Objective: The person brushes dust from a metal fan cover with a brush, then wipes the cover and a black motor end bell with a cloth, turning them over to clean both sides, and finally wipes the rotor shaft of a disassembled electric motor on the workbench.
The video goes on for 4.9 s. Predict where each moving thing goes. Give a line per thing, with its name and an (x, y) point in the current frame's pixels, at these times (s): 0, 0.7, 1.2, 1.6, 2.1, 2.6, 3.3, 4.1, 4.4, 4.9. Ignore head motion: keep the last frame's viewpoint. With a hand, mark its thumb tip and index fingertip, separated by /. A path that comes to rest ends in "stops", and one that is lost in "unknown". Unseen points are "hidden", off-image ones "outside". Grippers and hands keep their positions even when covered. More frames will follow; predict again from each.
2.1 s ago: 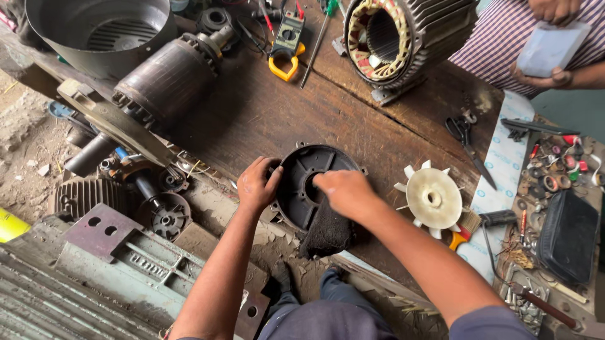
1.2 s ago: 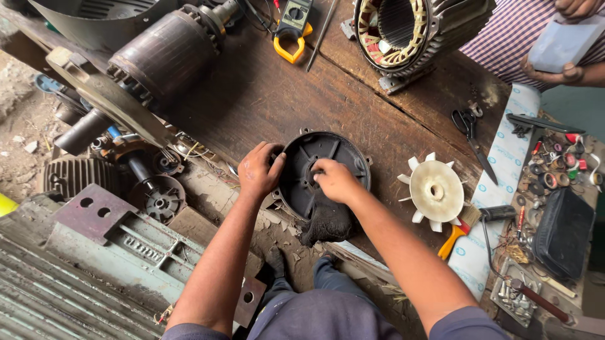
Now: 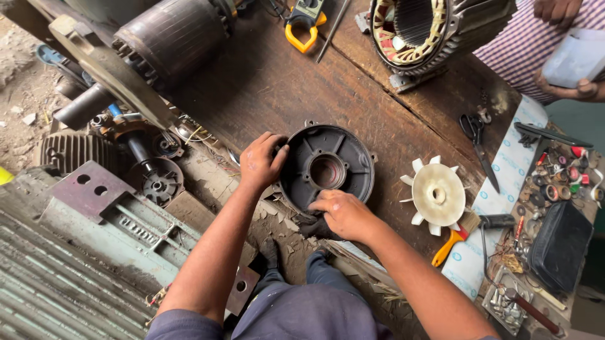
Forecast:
dark cleaning cloth: (317, 228) (312, 224) (315, 225) (308, 225) (324, 217) (324, 226) (316, 232) (394, 205) (372, 194) (367, 209)
left hand: (287, 146)/(285, 138) (289, 145)/(288, 138) (290, 145)/(287, 137) (290, 145)/(286, 137) (291, 144)/(287, 137) (289, 146)/(287, 139) (288, 146)/(286, 139) (285, 144)/(284, 137) (279, 157)/(274, 142) (280, 155)/(275, 143)
right hand: (327, 214)/(313, 208) (329, 215)/(314, 208) (326, 215)/(312, 210) (315, 206)/(308, 197) (354, 200)/(350, 191) (350, 205)/(346, 202) (331, 213)/(317, 205) (442, 172)/(442, 159) (349, 152)/(335, 142) (342, 142)/(330, 135)

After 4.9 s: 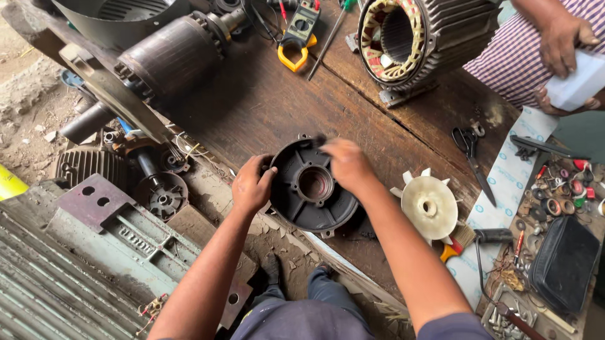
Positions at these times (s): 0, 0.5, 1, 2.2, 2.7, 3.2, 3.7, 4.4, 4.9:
dark cleaning cloth: (361, 222) (352, 210) (363, 207) (372, 210) (374, 220) (372, 225) (369, 231) (370, 236) (378, 235)
right hand: (336, 156)/(324, 149) (327, 162)/(321, 159) (338, 161)/(327, 154) (341, 209)/(336, 202) (330, 220)/(325, 212) (312, 231)/(300, 221) (294, 215)/(283, 208) (304, 236)/(301, 234) (326, 236)/(316, 227)

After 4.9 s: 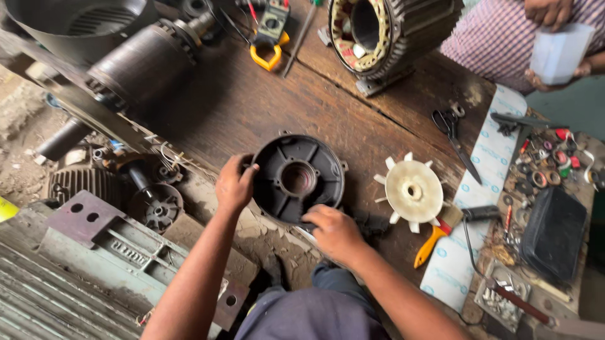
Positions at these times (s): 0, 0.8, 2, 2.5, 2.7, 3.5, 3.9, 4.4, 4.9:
dark cleaning cloth: (369, 224) (344, 224) (348, 201) (348, 211) (349, 210) (350, 210) (355, 210) (355, 187) (347, 189)
left hand: (256, 165)/(251, 154) (254, 166)/(252, 155) (260, 167)/(255, 156) (260, 167)/(256, 157) (262, 167)/(257, 157) (262, 169)/(258, 159) (265, 167)/(261, 157) (261, 168)/(257, 159) (280, 182)/(267, 152)
right hand: (318, 230)/(307, 222) (345, 202)/(334, 195) (326, 141)/(319, 132) (313, 147)/(302, 138) (321, 149)/(313, 138) (318, 148)/(310, 140) (339, 157)/(339, 155) (369, 179)/(364, 161) (349, 195)/(354, 184)

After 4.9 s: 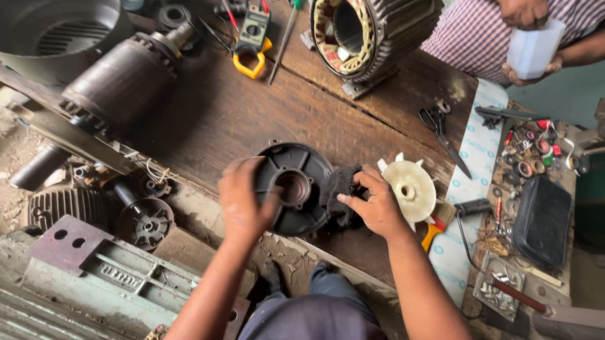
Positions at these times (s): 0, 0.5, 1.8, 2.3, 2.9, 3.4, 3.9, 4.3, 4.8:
round black metal motor end bell: (292, 188) (292, 188) (298, 200) (303, 184) (273, 187) (280, 190) (283, 188) stops
dark cleaning cloth: (341, 194) (314, 212) (341, 199) (363, 197) (362, 238) (334, 210) (317, 206) (327, 209) (322, 209)
left hand: (274, 191)/(259, 162) (297, 202)/(307, 193) (281, 245)/(280, 235) (299, 134)/(288, 139) (239, 145)/(235, 157) (244, 154)/(241, 169) (251, 150)/(249, 162) (255, 150)/(251, 161) (253, 149)/(252, 158)
right hand: (343, 199)/(348, 188) (469, 204)/(388, 173) (341, 234)/(335, 220) (371, 188)/(383, 169) (375, 236)/(382, 222) (331, 191)/(336, 181) (290, 194)/(291, 184) (302, 184)/(299, 185) (307, 192)/(300, 182)

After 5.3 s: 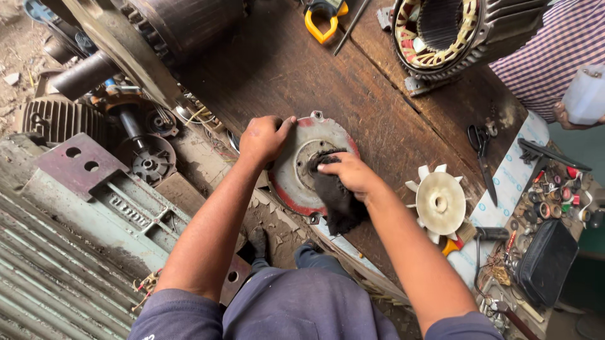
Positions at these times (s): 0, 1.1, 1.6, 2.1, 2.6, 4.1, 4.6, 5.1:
round black metal motor end bell: (317, 165) (314, 165) (314, 164) (313, 164) (302, 159) (303, 115) (282, 89) (284, 92)
dark cleaning cloth: (338, 196) (347, 200) (340, 193) (334, 192) (354, 205) (374, 236) (366, 230) (367, 217)
left hand: (293, 119)/(280, 131) (293, 117)/(284, 125) (291, 117)/(282, 125) (289, 117)/(280, 124) (277, 113)/(267, 118) (316, 153)/(305, 144) (293, 127)/(281, 107) (80, 109)/outside
right hand: (322, 169)/(319, 166) (330, 168)/(320, 163) (319, 168)/(318, 155) (315, 168)/(315, 159) (378, 199)/(372, 202) (371, 249)/(372, 226) (360, 244)/(358, 223) (365, 209)/(368, 191)

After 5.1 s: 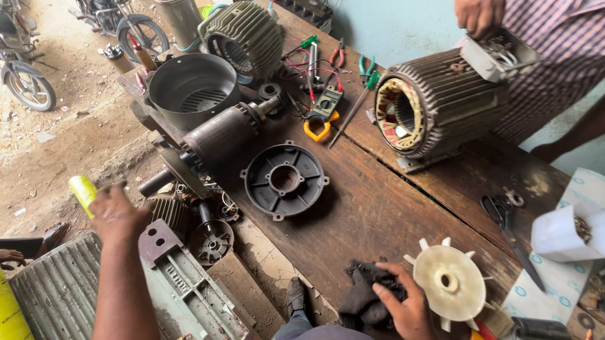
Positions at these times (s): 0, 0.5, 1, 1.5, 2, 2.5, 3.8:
round black metal motor end bell: (285, 179) (285, 179) (290, 183) (225, 120) (184, 70) (194, 99) (190, 97)
dark cleaning cloth: (369, 294) (364, 239) (369, 238) (370, 246) (367, 242) (370, 252) (398, 198)
left hand: (157, 202)/(121, 181) (231, 211)/(213, 211) (277, 205)/(277, 207) (195, 144)/(202, 150) (173, 67)/(177, 73) (179, 101)/(181, 107) (175, 207)/(172, 198)
right hand: (376, 288)/(378, 267) (370, 257)/(376, 242) (364, 262)/(371, 240) (362, 269)/(372, 249) (362, 256)/(366, 239) (369, 263)/(362, 250) (296, 139)/(297, 125)

